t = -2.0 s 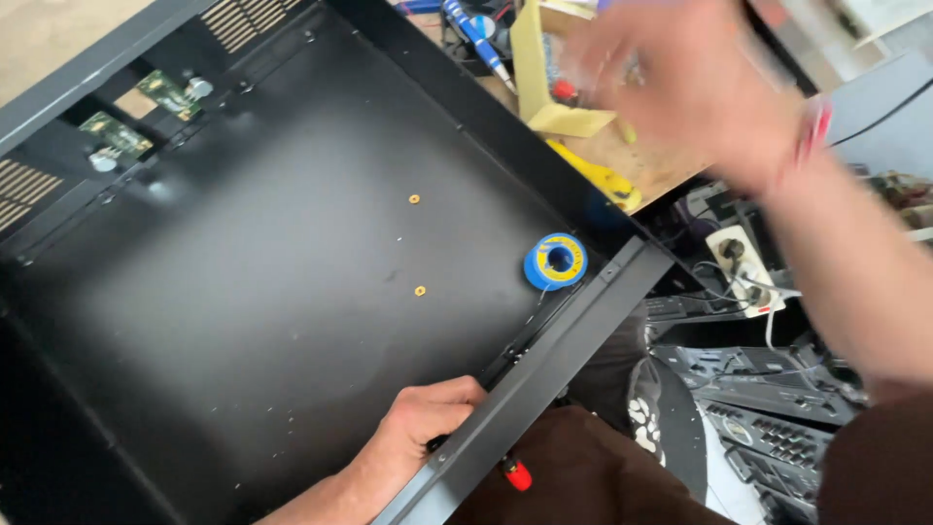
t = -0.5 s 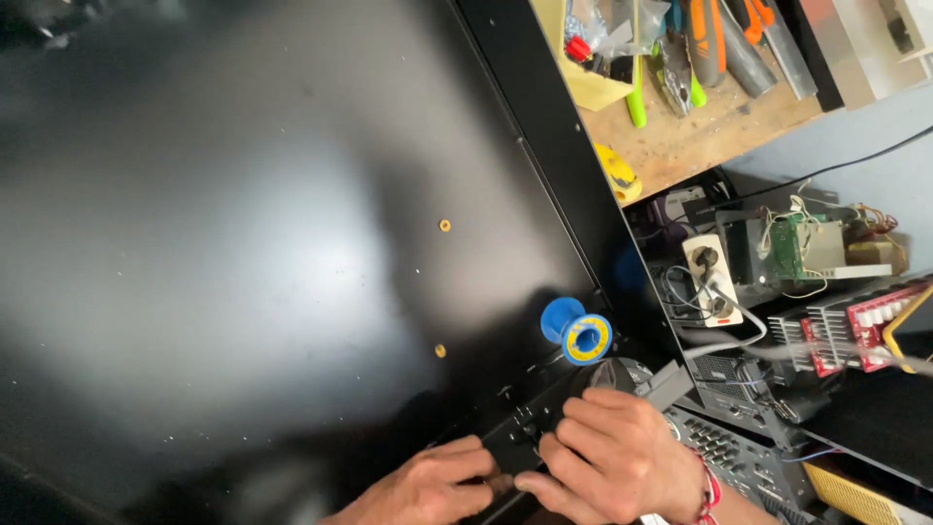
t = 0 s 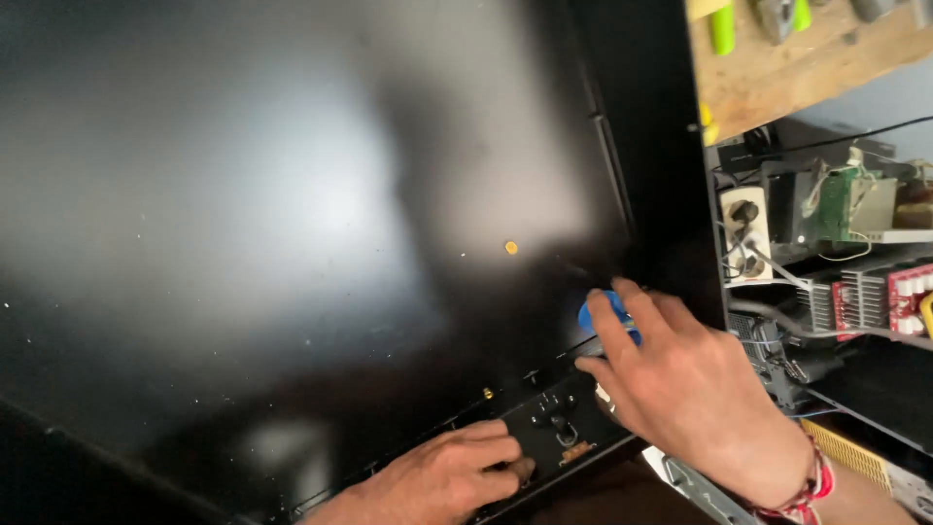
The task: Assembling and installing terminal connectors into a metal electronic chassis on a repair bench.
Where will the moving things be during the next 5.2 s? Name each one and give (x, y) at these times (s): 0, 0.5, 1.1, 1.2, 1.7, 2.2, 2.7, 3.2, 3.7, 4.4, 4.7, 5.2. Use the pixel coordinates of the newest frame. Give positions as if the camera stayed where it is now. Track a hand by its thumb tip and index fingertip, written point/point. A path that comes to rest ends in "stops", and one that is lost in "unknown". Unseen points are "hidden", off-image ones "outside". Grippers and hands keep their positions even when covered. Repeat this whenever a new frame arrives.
black metal chassis: (321, 211) (342, 214) (352, 203) (357, 210) (370, 238) (365, 229) (365, 247) (381, 251) (384, 265) stops
blue solder spool: (608, 316) (883, 118) hidden hidden hidden hidden hidden hidden hidden hidden hidden hidden
left hand: (521, 485)/(497, 497) (521, 504)/(496, 506) (523, 504)/(508, 503) (523, 500)/(504, 507) (534, 485)/(493, 499) (552, 449)/(514, 470) (541, 433)/(518, 447) (523, 423)/(528, 408) (500, 398)/(519, 397) (499, 402)/(522, 400) (496, 404)/(521, 406) (493, 406)/(523, 413)
right hand: (586, 355)/(598, 294) (819, 152)/(904, 103) (846, 119)/(860, 113) (860, 177)/(869, 167) (597, 492)/(595, 482) (577, 443)/(584, 441) (576, 431)/(586, 438) (559, 480)/(555, 467) (569, 469)/(573, 442) (564, 466)/(562, 445) (569, 464)/(570, 438) outside

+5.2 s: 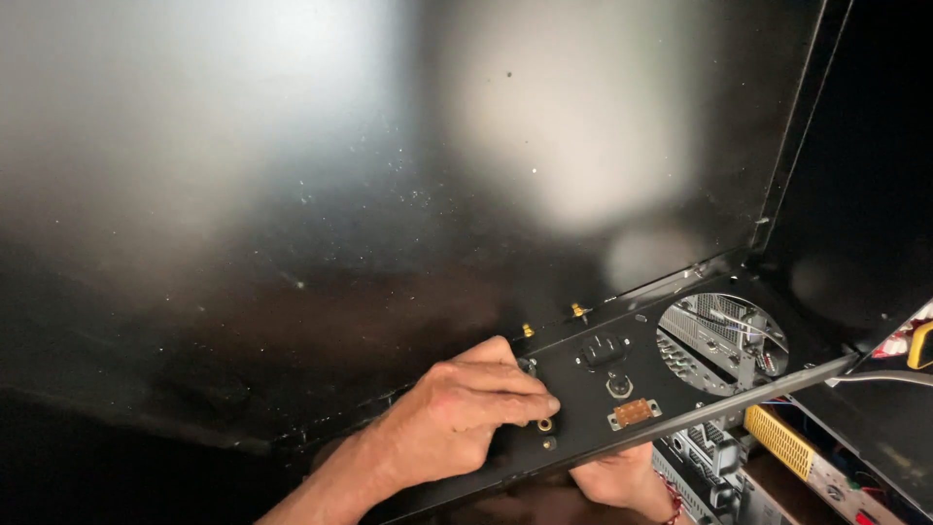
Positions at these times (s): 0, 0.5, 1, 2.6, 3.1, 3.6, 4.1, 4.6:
black metal chassis: (420, 190) (417, 195) (429, 184) (418, 206) (401, 209) (316, 193) (406, 230) (519, 288)
left hand: (517, 391)/(557, 410) (511, 385)/(555, 383) (525, 405)/(560, 386) (505, 397)/(556, 420) (519, 396)/(527, 408) (503, 377)/(522, 396) (528, 396)/(549, 403) (554, 421)/(580, 420)

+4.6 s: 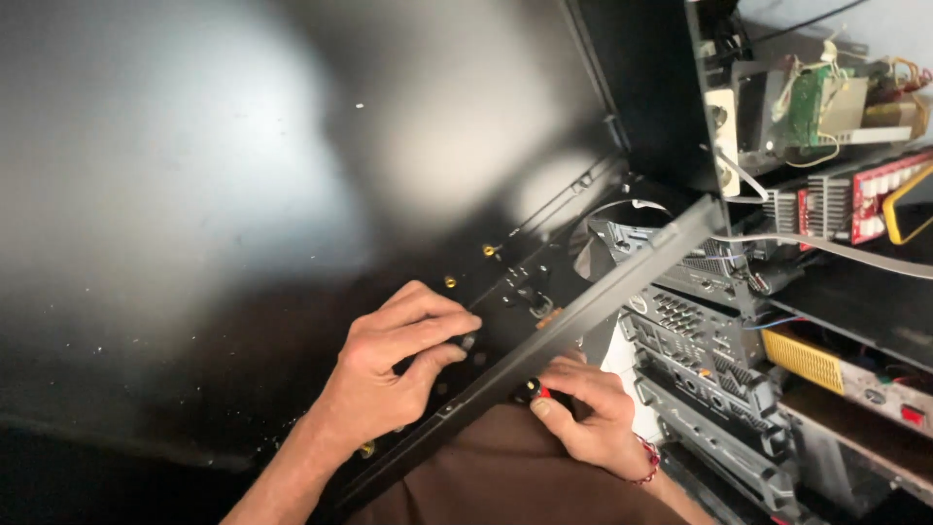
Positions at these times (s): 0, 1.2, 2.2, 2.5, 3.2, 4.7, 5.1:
black metal chassis: (292, 168) outside stops
red and black binding post terminal: (535, 392) (452, 269) (441, 334) (473, 333) (428, 311) (407, 301) (405, 312)
left hand: (460, 334)/(479, 324) (390, 317)/(376, 255) (423, 350)/(430, 316) (463, 385)/(447, 305) (378, 313)/(404, 308) (352, 316)/(367, 325) (339, 343)/(369, 345)
right hand: (539, 396)/(536, 380) (490, 283)/(451, 248) (456, 351)/(445, 295) (484, 336)/(470, 288) (453, 336)/(432, 268) (431, 324)/(461, 235) (440, 329)/(449, 264)

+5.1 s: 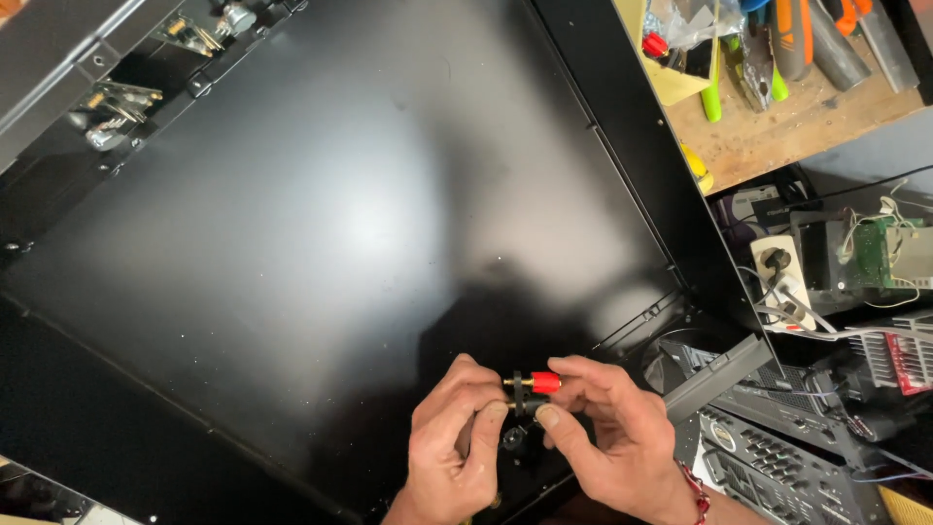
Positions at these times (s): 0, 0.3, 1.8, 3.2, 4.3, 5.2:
left hand: (498, 404)/(507, 412) (495, 399)/(501, 408) (504, 387)/(515, 389) (494, 383)/(501, 394) (477, 388)/(490, 326) (526, 412)/(513, 365)
right hand: (546, 412)/(555, 365) (542, 408)/(545, 352) (532, 398)/(527, 379) (527, 389)/(517, 374) (533, 389)/(529, 367) (534, 398)/(520, 376)

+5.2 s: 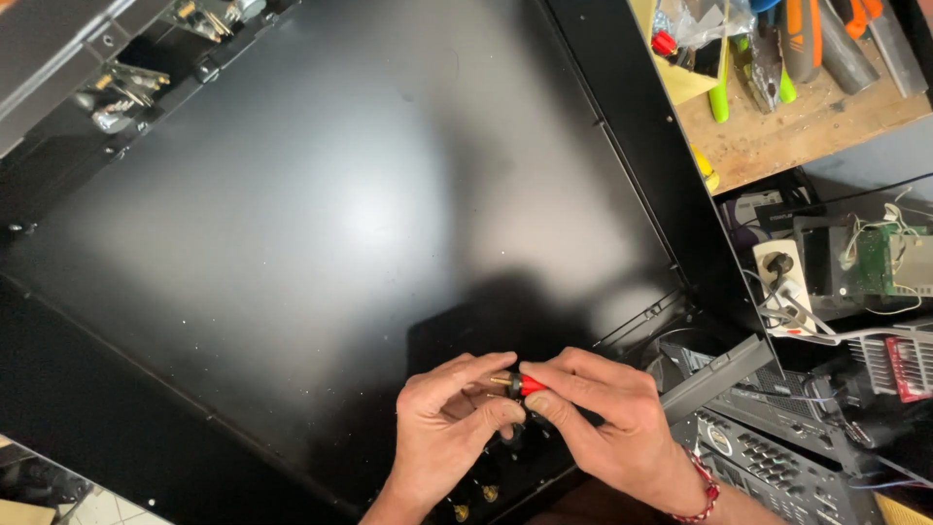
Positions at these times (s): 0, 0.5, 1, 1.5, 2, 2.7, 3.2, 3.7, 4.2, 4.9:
red and black binding post terminal: (522, 389) (521, 387) (524, 389) (520, 389) (534, 383) (524, 380) (517, 373) (507, 397) (499, 392) (507, 392)
left hand: (524, 407)/(513, 359) (522, 402)/(509, 368) (529, 402)/(515, 370) (522, 395)/(497, 350) (481, 383)/(485, 338) (513, 397)/(506, 355) (501, 383)/(508, 396) (490, 410)/(495, 421) (485, 410)/(488, 421) (490, 406)/(495, 417)
right hand: (533, 393)/(519, 370) (537, 390)/(528, 367) (532, 392)/(521, 360) (539, 402)/(516, 356) (551, 392)/(528, 356) (541, 391)/(537, 329) (548, 390)/(543, 333) (528, 409)/(530, 401) (524, 412)/(523, 393) (538, 396)/(543, 415)

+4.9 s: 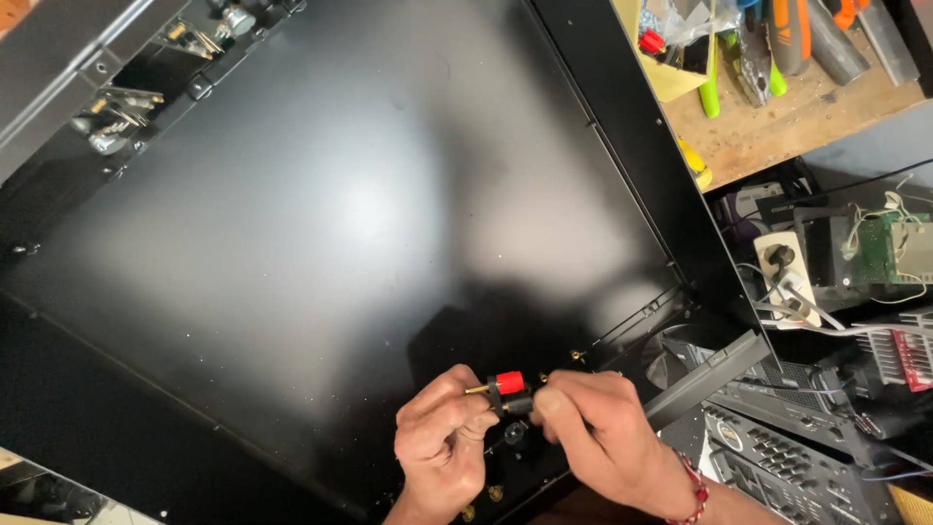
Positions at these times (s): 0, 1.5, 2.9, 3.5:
left hand: (489, 409)/(495, 420) (487, 402)/(487, 408) (484, 404)/(489, 414) (491, 395)/(506, 392)
right hand: (537, 397)/(543, 416) (535, 386)/(541, 400) (526, 404)/(520, 390) (536, 402)/(534, 384)

